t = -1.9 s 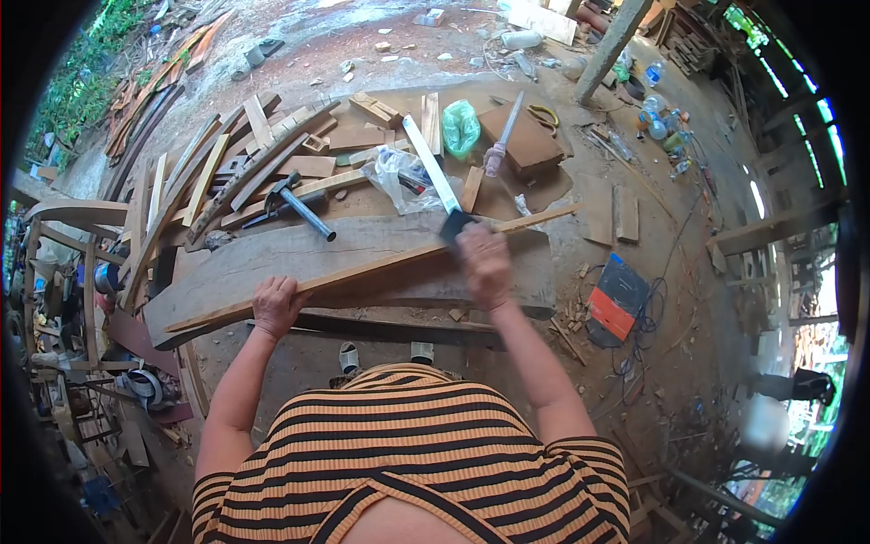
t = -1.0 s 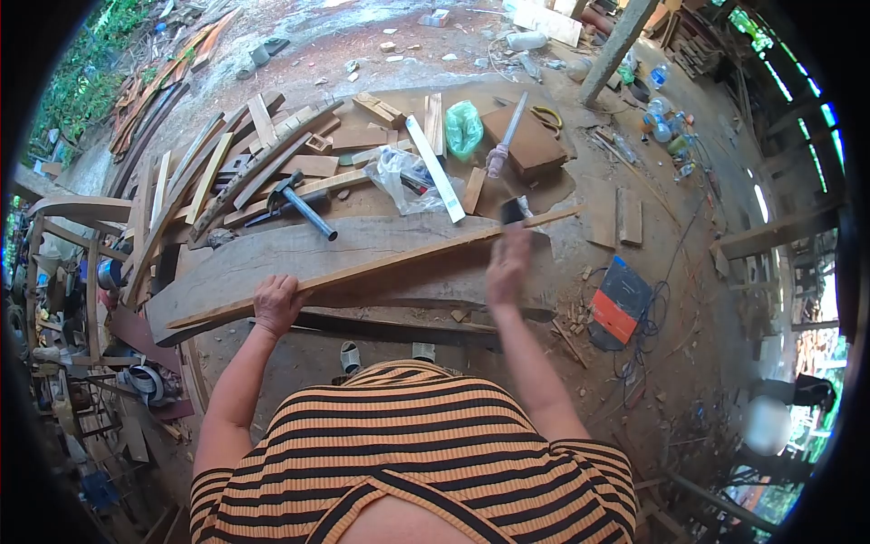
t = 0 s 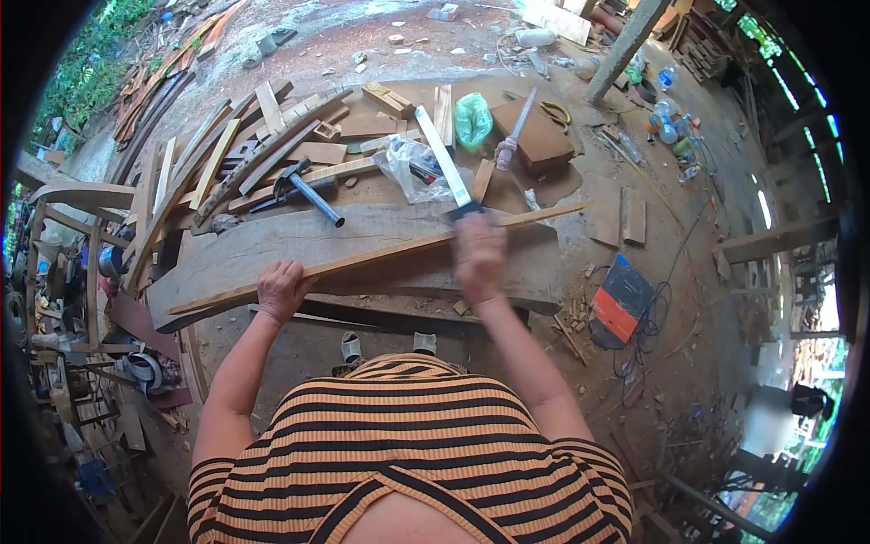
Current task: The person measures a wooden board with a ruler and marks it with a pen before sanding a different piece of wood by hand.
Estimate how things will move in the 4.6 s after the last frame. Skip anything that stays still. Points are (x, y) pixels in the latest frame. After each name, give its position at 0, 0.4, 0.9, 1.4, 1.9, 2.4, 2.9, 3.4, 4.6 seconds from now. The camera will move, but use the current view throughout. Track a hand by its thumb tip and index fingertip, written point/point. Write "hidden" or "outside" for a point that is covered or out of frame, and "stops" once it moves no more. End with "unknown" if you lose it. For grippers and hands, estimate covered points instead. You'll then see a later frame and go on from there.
black sandpaper piece: (466, 216) (580, 201) (538, 198) (421, 246) (434, 241) (448, 222) (576, 193) (544, 196) (412, 229)
long curved wooden slat: (391, 249) (392, 251) (395, 250) (390, 250) (389, 249) (387, 250) (385, 253) (378, 254) (322, 269)
left hand: (313, 280)/(299, 277) (313, 280)/(298, 279) (313, 280)/(298, 278) (313, 279)/(298, 278) (313, 280)/(298, 277) (312, 280)/(297, 278) (312, 280)/(296, 278) (311, 281)/(296, 278) (282, 290)/(267, 280)
right hand: (467, 241)/(467, 222) (562, 219)/(565, 203) (538, 224)/(536, 206) (446, 263)/(437, 244) (452, 262)/(452, 239) (454, 251)/(457, 228) (556, 213)/(562, 199) (539, 220)/(541, 205) (409, 252)/(410, 231)

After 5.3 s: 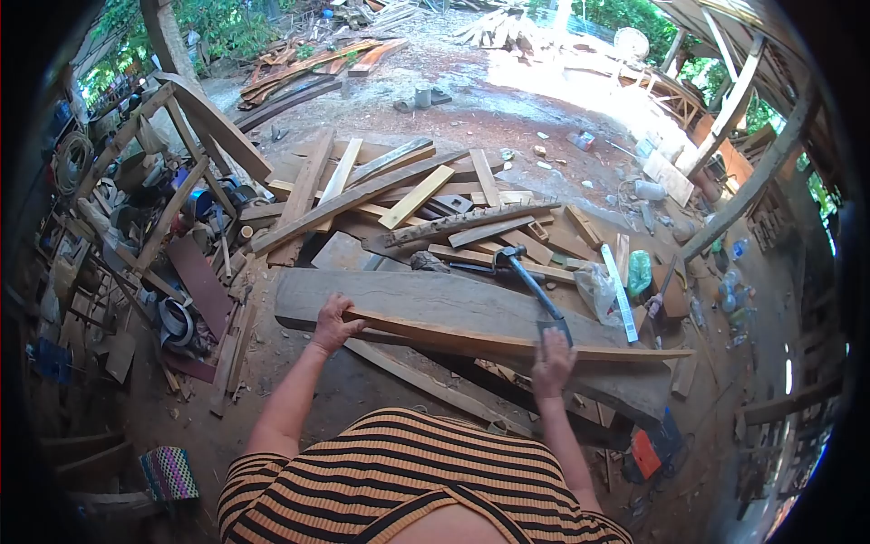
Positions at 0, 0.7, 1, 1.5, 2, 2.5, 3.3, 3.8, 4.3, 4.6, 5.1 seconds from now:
black sandpaper piece: (552, 332) (462, 331) (565, 338) (474, 324) (569, 337) (428, 319) (573, 343) (570, 341) (565, 339) hidden hidden
long curved wooden slat: (523, 347) (510, 346) (505, 346) (507, 345) (500, 345) (503, 342) (498, 344) (488, 334) (469, 331) (489, 338) (489, 338)
left hand: (367, 325)/(350, 311) (362, 327)/(349, 313) (360, 327)/(348, 312) (360, 326)/(347, 312) (356, 326)/(342, 303) (352, 318)/(352, 311) (348, 322)/(347, 315) (352, 319)/(349, 307) (337, 344)/(314, 326) (366, 439)/(355, 429) (421, 463)/(422, 466)
right hand: (544, 347)/(551, 332) (461, 353)/(468, 336) (547, 353)/(555, 341) (474, 350)/(477, 332) (558, 348)/(568, 337) (425, 338)/(432, 319) (555, 352)/(559, 338) (554, 344)/(565, 328) (550, 344)/(555, 329) (562, 360)/(568, 341) (527, 335)/(520, 310)

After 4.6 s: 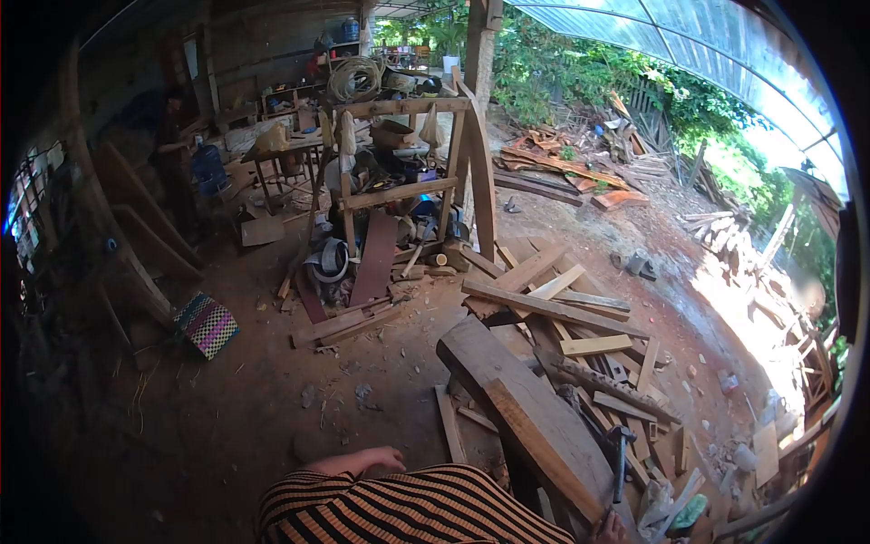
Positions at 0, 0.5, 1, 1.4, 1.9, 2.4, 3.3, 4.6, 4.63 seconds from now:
left hand: (407, 470)/(403, 457) (414, 521)/(409, 523) (416, 525)/(407, 527) (422, 524)/(410, 521) (481, 252)/(453, 212) (520, 440)/(538, 405) (549, 475)/(558, 423) unknown
right hand: (598, 529)/(613, 520) (597, 493)/(608, 472) (592, 493)/(600, 473) (603, 523)/(616, 507) (597, 531)/(614, 515) stops

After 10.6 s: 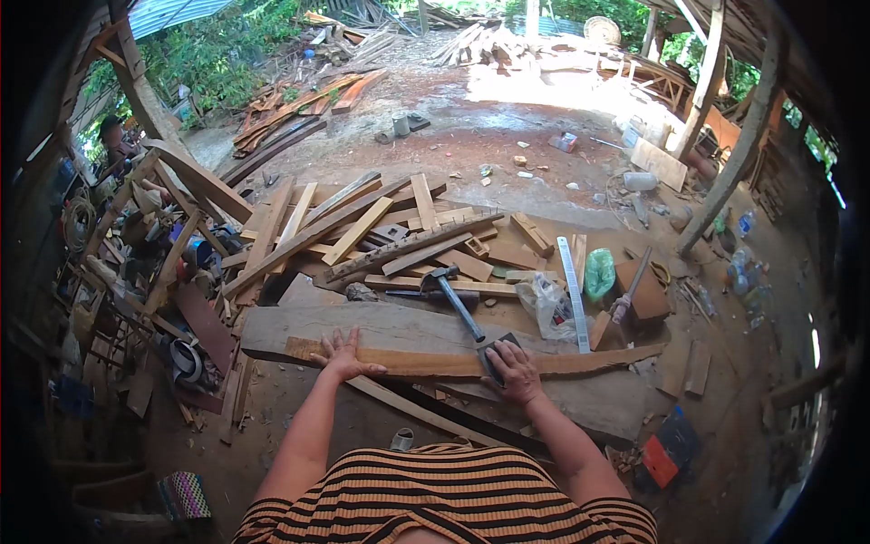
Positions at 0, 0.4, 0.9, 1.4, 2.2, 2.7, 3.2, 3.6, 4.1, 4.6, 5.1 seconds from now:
black sandpaper piece: (498, 352) (503, 354) (504, 357) (514, 369) (612, 369) (663, 366) (657, 370) (659, 370) (657, 368) (658, 368) (533, 393)
left hand: (385, 375)/(356, 328) (423, 391)/(413, 347) (423, 382)/(421, 352) (446, 390)/(446, 348) unknown
right hand: (485, 379)/(491, 350) (488, 379)/(494, 351) (485, 383)/(493, 356) (496, 392)/(496, 372) (603, 382)/(612, 370) (649, 375)/(656, 366) (644, 376)/(654, 368) (645, 375)/(657, 368) (644, 376)/(655, 367) (646, 372)/(655, 363) (531, 409)/(534, 391)

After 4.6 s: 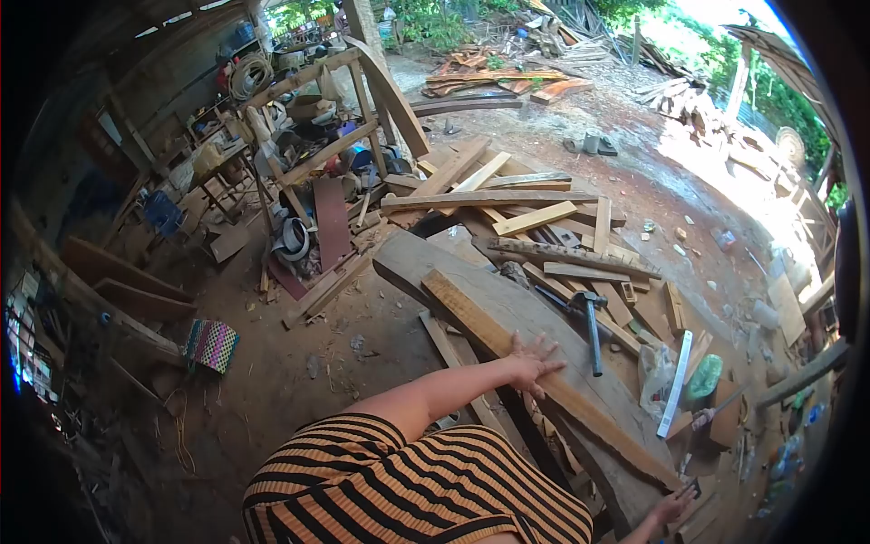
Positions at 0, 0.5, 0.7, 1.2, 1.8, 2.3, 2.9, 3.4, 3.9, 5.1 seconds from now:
black sandpaper piece: (693, 490) (607, 446) (672, 474) (596, 435) (588, 429) (694, 505) (666, 472) (591, 426) (647, 452) (466, 313)
right hand: (684, 487)/(694, 484) (597, 459)/(609, 444) (651, 478)/(665, 467) (586, 453)/(595, 438) (579, 448)/(590, 429) (692, 501)/(697, 500) (647, 482)/(660, 470) (582, 449)/(591, 430) (631, 457)/(645, 451) (446, 323)/(455, 308)

